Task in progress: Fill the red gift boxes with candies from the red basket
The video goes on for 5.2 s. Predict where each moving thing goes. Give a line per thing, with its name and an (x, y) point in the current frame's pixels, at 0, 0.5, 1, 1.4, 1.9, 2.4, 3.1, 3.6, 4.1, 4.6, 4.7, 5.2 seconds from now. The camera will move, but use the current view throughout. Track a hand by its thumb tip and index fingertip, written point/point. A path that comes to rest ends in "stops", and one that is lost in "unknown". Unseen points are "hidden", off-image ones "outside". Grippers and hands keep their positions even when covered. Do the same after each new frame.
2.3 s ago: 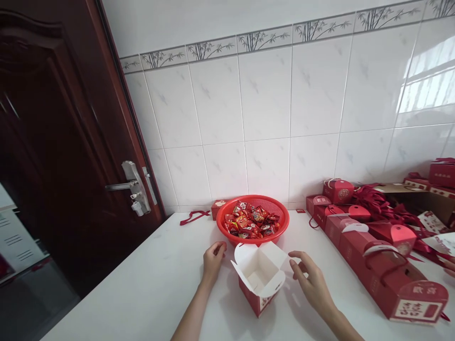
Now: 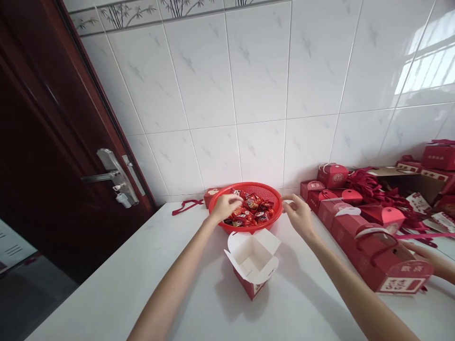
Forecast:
bunch of red candy packets: hidden hidden hidden hidden (258, 194) (258, 196) (257, 197) (262, 193) (266, 193) stops
right hand: (283, 203)/(280, 202) (259, 196)/(257, 196) (257, 198)/(255, 201) (257, 192)/(254, 195) (256, 191)/(259, 193) (259, 189)/(261, 191) (261, 199)/(255, 193) (263, 188)/(268, 188) (268, 188)/(272, 191) stops

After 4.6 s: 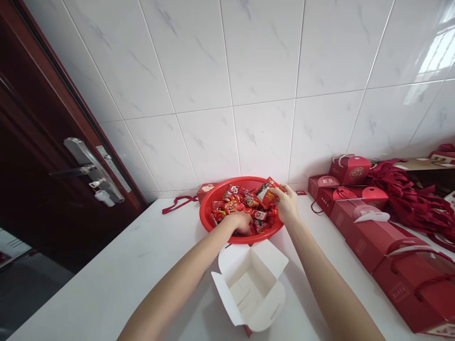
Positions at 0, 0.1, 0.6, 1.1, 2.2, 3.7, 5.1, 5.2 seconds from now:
left hand: (249, 239)/(250, 229) (249, 238)/(249, 230) (256, 201)/(253, 193) (252, 193)/(250, 198) (250, 195)/(253, 199) (248, 214)/(249, 206) (253, 197)/(252, 204) (255, 198)/(255, 203)
right hand: (271, 188)/(277, 187) (270, 188)/(276, 187) (271, 185)/(276, 186) (271, 185)/(274, 187) (272, 186)/(274, 187) (270, 186)/(273, 187) (260, 187)/(260, 190) (257, 189)/(259, 190)

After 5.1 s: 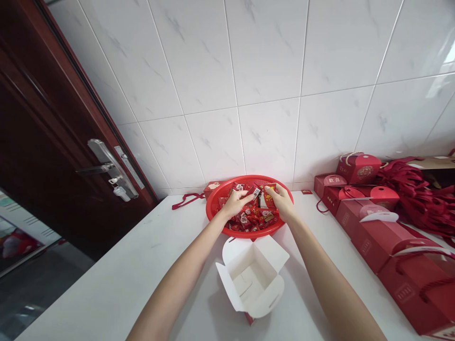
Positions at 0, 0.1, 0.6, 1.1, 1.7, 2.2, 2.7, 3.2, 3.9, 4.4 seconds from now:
bunch of red candy packets: (269, 196) (267, 197) (269, 195) (269, 195) (270, 194) (271, 194) (270, 193) (271, 194) (281, 189) (282, 189)
left hand: (257, 194)/(255, 201) (258, 195)/(258, 201) (247, 189)/(251, 195) (239, 227)/(242, 207) unknown
right hand: (263, 185)/(264, 188) (260, 187)/(263, 188) (262, 189)/(266, 187) (262, 188)/(266, 186) (263, 188)/(266, 186) (263, 187)/(266, 186) (264, 187)/(267, 186) (264, 187)/(268, 184) (276, 181)/(280, 182) (278, 181)/(283, 182)

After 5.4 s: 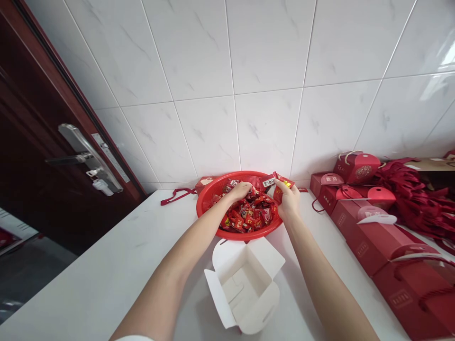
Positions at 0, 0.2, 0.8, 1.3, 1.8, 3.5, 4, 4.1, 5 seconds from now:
red gift box with white interior: (245, 286) (245, 286) (245, 286) (244, 292) (242, 292) (249, 298) (250, 304) stops
bunch of red candy packets: (278, 188) (278, 187) (267, 203) (252, 242) (241, 263) (240, 307) hidden hidden hidden
small red wrapped candy: (251, 192) (250, 186) (237, 241) (237, 303) (237, 303) hidden hidden hidden hidden
left hand: (250, 187)/(251, 193) (253, 180)/(256, 188) (238, 247)/(251, 226) (215, 292)/(223, 262) (211, 297)/(226, 266) (219, 328)/(227, 283) (238, 301)/(243, 249) (238, 300)/(242, 252) (243, 304)/(239, 303)
right hand: (274, 179)/(279, 180) (273, 179)/(278, 180) (258, 200)/(258, 191) (239, 245)/(245, 242) (242, 253)/(241, 253) (270, 304)/(262, 262) (258, 335)/(254, 312) outside/(257, 300) (254, 296)/(259, 275)

